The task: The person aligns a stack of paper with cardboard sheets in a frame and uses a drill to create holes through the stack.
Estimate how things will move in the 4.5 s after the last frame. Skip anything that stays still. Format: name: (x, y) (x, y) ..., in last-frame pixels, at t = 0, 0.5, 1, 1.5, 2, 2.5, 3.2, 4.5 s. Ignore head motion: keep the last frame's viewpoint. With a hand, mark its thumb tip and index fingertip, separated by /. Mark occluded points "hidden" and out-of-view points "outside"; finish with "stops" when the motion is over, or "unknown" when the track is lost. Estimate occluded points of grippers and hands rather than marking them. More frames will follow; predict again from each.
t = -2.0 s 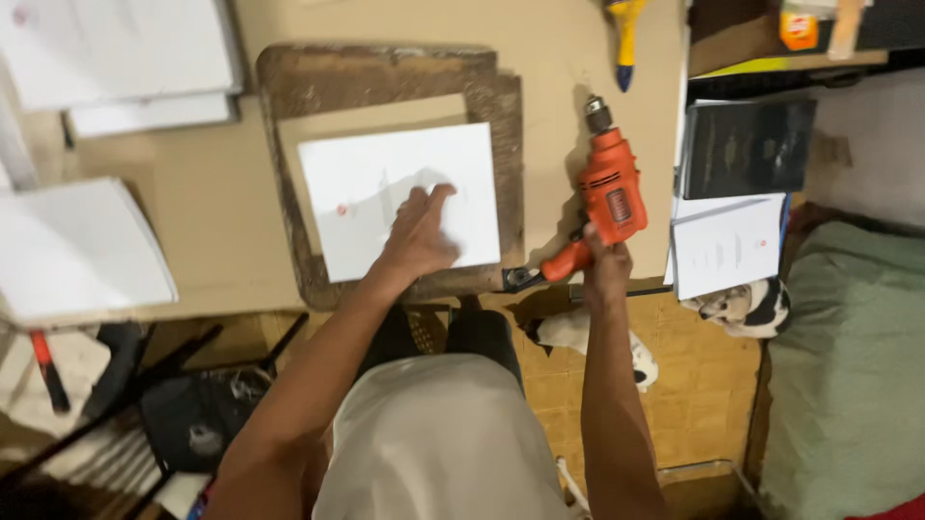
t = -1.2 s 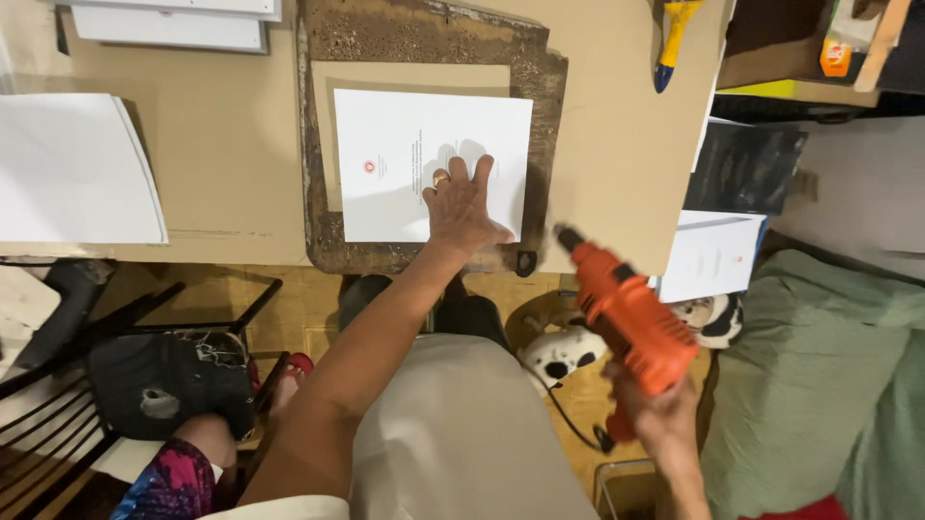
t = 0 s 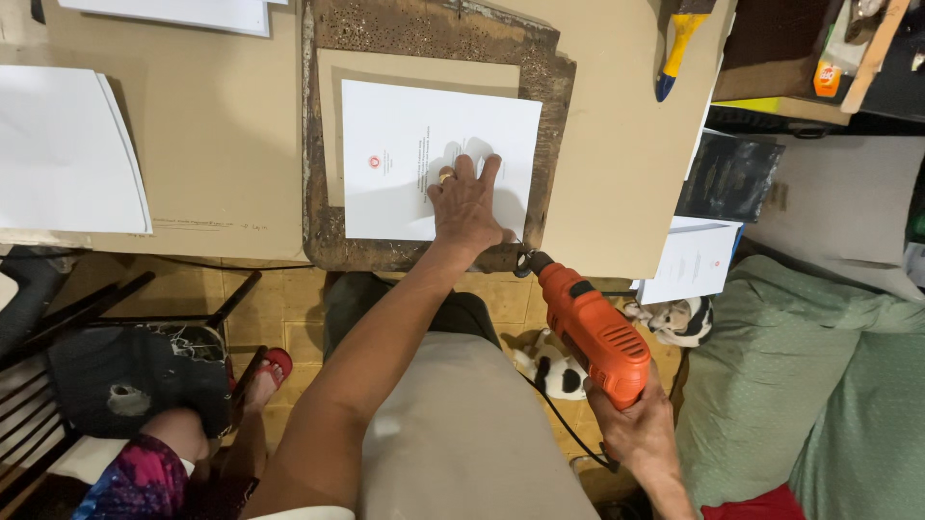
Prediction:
orange electric drill: (593, 331) (592, 325) (582, 306) (580, 299) (574, 292) (569, 291) (572, 293) (533, 326)
left hand: (511, 240)/(495, 169) (512, 236)/(494, 169) (506, 233)/(493, 168) (506, 236)/(491, 170) (506, 234)/(493, 168) (509, 233)/(493, 162) (511, 233)/(495, 172) (461, 233)/(445, 171)
right hand: (595, 384)/(615, 363) (599, 378)/(624, 322) (599, 366)/(622, 293) (600, 358)/(613, 285) (600, 351)/(607, 283) (578, 338)/(592, 282) (577, 351)/(601, 288) (535, 382)/(567, 336)

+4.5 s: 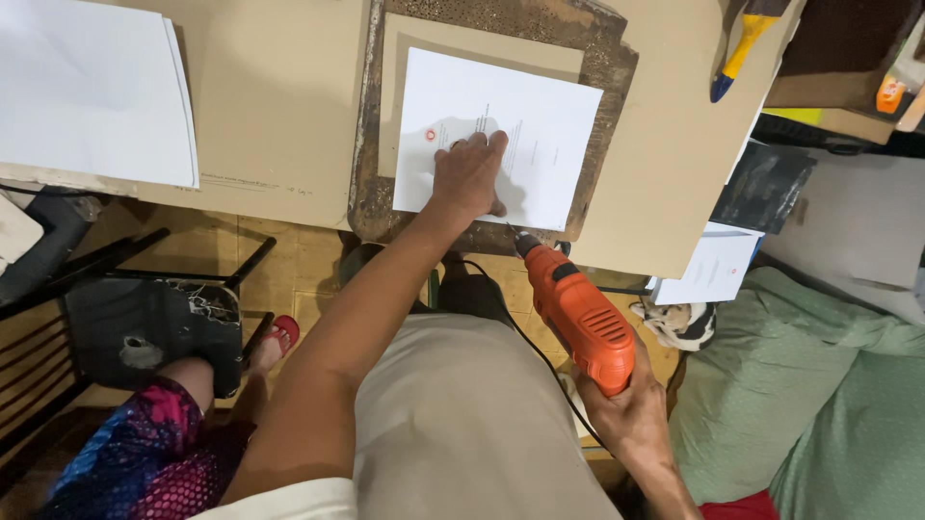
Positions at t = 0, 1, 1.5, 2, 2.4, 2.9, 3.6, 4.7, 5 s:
orange electric drill: (581, 315) (571, 305) (563, 286) (559, 275) (556, 272) (557, 271) (578, 350) (522, 306) (518, 303)
left hand: (505, 218)/(496, 153) (499, 216)/(499, 150) (493, 207)/(500, 152) (492, 205)/(499, 151) (498, 210)/(500, 151) (495, 205)/(501, 148) (504, 207)/(498, 151) (454, 214)/(453, 155) (455, 215)/(454, 155)
right hand: (582, 369)/(613, 327) (580, 363)/(614, 304) (579, 350)/(596, 281) (585, 335)/(583, 272) (584, 334)/(581, 270) (584, 331)/(580, 266) (586, 414)/(625, 353) (525, 364)/(557, 309) (523, 364)/(549, 306)

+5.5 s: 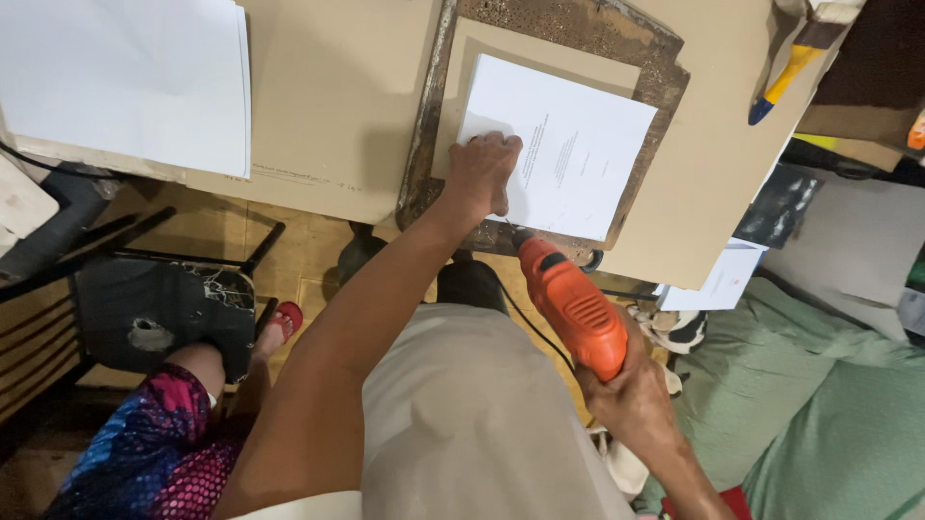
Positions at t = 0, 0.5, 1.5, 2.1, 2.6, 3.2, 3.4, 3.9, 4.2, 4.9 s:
orange electric drill: (572, 303) (566, 289) (560, 278) (566, 288) (570, 334) (520, 309) (517, 306) (512, 299) (508, 294) (496, 279)
left hand: (497, 210)/(508, 158) (496, 204)/(508, 155) (496, 202)/(508, 154) (496, 204)/(508, 153) (488, 195)/(490, 171) (454, 206)/(453, 163) stops
right hand: (584, 365)/(609, 302) (588, 357)/(592, 290) (571, 337)/(591, 279) (565, 349)/(587, 299) (573, 398)/(598, 367) (524, 372)/(551, 309) (525, 369)/(542, 306) (523, 366)/(547, 299) (520, 363)/(542, 294) (509, 350)/(529, 281)

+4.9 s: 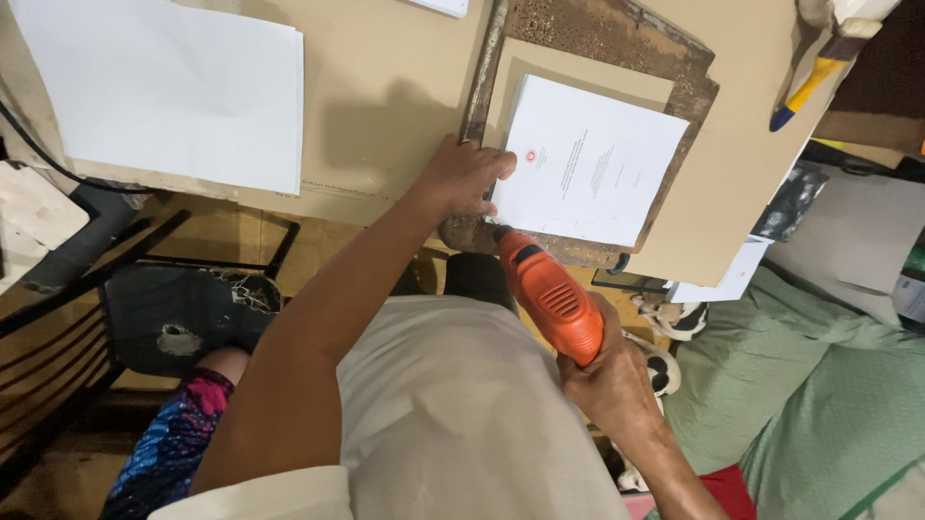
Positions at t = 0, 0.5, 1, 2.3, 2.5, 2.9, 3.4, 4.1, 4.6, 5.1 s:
orange electric drill: (551, 293) (547, 290) (544, 285) (700, 314) (724, 273) (711, 216) (708, 213) (735, 214) stops
stack of printed white paper with red logo: (587, 160) (587, 155) (590, 158) (600, 176) (608, 184) (645, 197) (641, 198) (673, 252) (643, 215) (514, 91)
left hand: (492, 214)/(497, 180) (492, 214)/(495, 179) (494, 212)/(500, 180) (492, 212)/(496, 179) (496, 225)/(503, 183) (536, 228)/(494, 180) (548, 192)/(512, 191) (590, 245)/(595, 206) (537, 176)/(537, 135) (440, 154)/(427, 106)
right hand: (567, 360)/(582, 294) (567, 353)/(575, 291) (557, 348)/(576, 290) (693, 361)/(699, 348) (737, 306)/(708, 297) (727, 245)/(684, 236) (685, 243)/(711, 236) (675, 227)/(699, 187) (642, 226)/(660, 208) outside

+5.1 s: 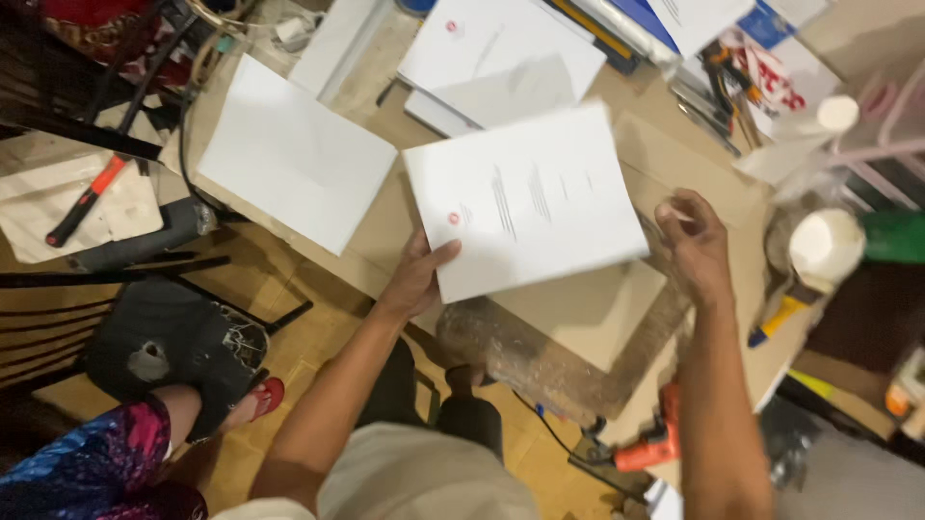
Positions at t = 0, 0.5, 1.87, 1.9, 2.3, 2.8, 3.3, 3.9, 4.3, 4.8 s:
stack of printed white paper with red logo: (525, 202) (452, 49) stops
rectangular tan cardboard sheet: (585, 308) (585, 308) (585, 308) (585, 308) (585, 308) (585, 308) (610, 283) (593, 323) (615, 289) (843, 451)
narrow tan cardboard strip: (687, 170) (687, 170) (587, 345) (582, 350) (602, 293) (666, 216) (665, 185) stops
left hand: (460, 244)/(463, 214) (470, 149)/(463, 171) (501, 327)/(511, 294) (500, 325)/(510, 295) (526, 271)/(547, 199) (561, 207)/(585, 199) (547, 262)/(530, 222) (512, 281)/(516, 274) (501, 266)/(486, 257) (532, 410)/(516, 400)
right hand: (663, 208)/(670, 198) (659, 195)/(706, 165) (635, 350)/(628, 350) (613, 363)/(616, 363) (658, 354)/(645, 323) (736, 265)/(735, 260) (625, 335)/(664, 333) (619, 371)/(624, 371) (602, 399)/(621, 390) outside

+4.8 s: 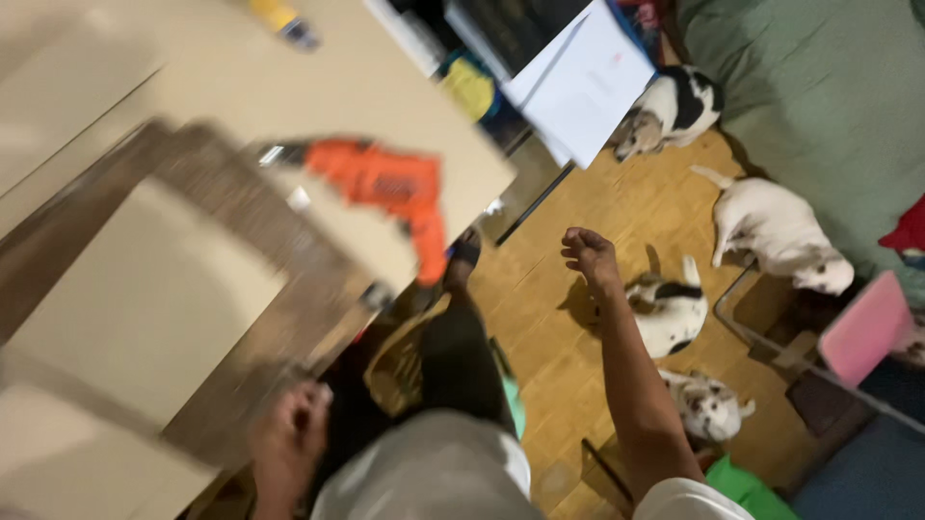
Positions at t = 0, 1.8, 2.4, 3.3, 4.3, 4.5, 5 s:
second stack of printed white paper with red logo: (581, 79) (564, 180) (237, 237) (248, 277) (433, 112) (411, 124) (291, 304)
rectangular tan cardboard sheet: (144, 303) (144, 303) (144, 303) (144, 303) (187, 313) (155, 331) (15, 390)
left hand: (324, 397)/(319, 400) (471, 272)/(470, 243) (116, 409)/(108, 371) outside (171, 300)/(101, 277) (167, 320)/(65, 296) (79, 472)/(27, 447)

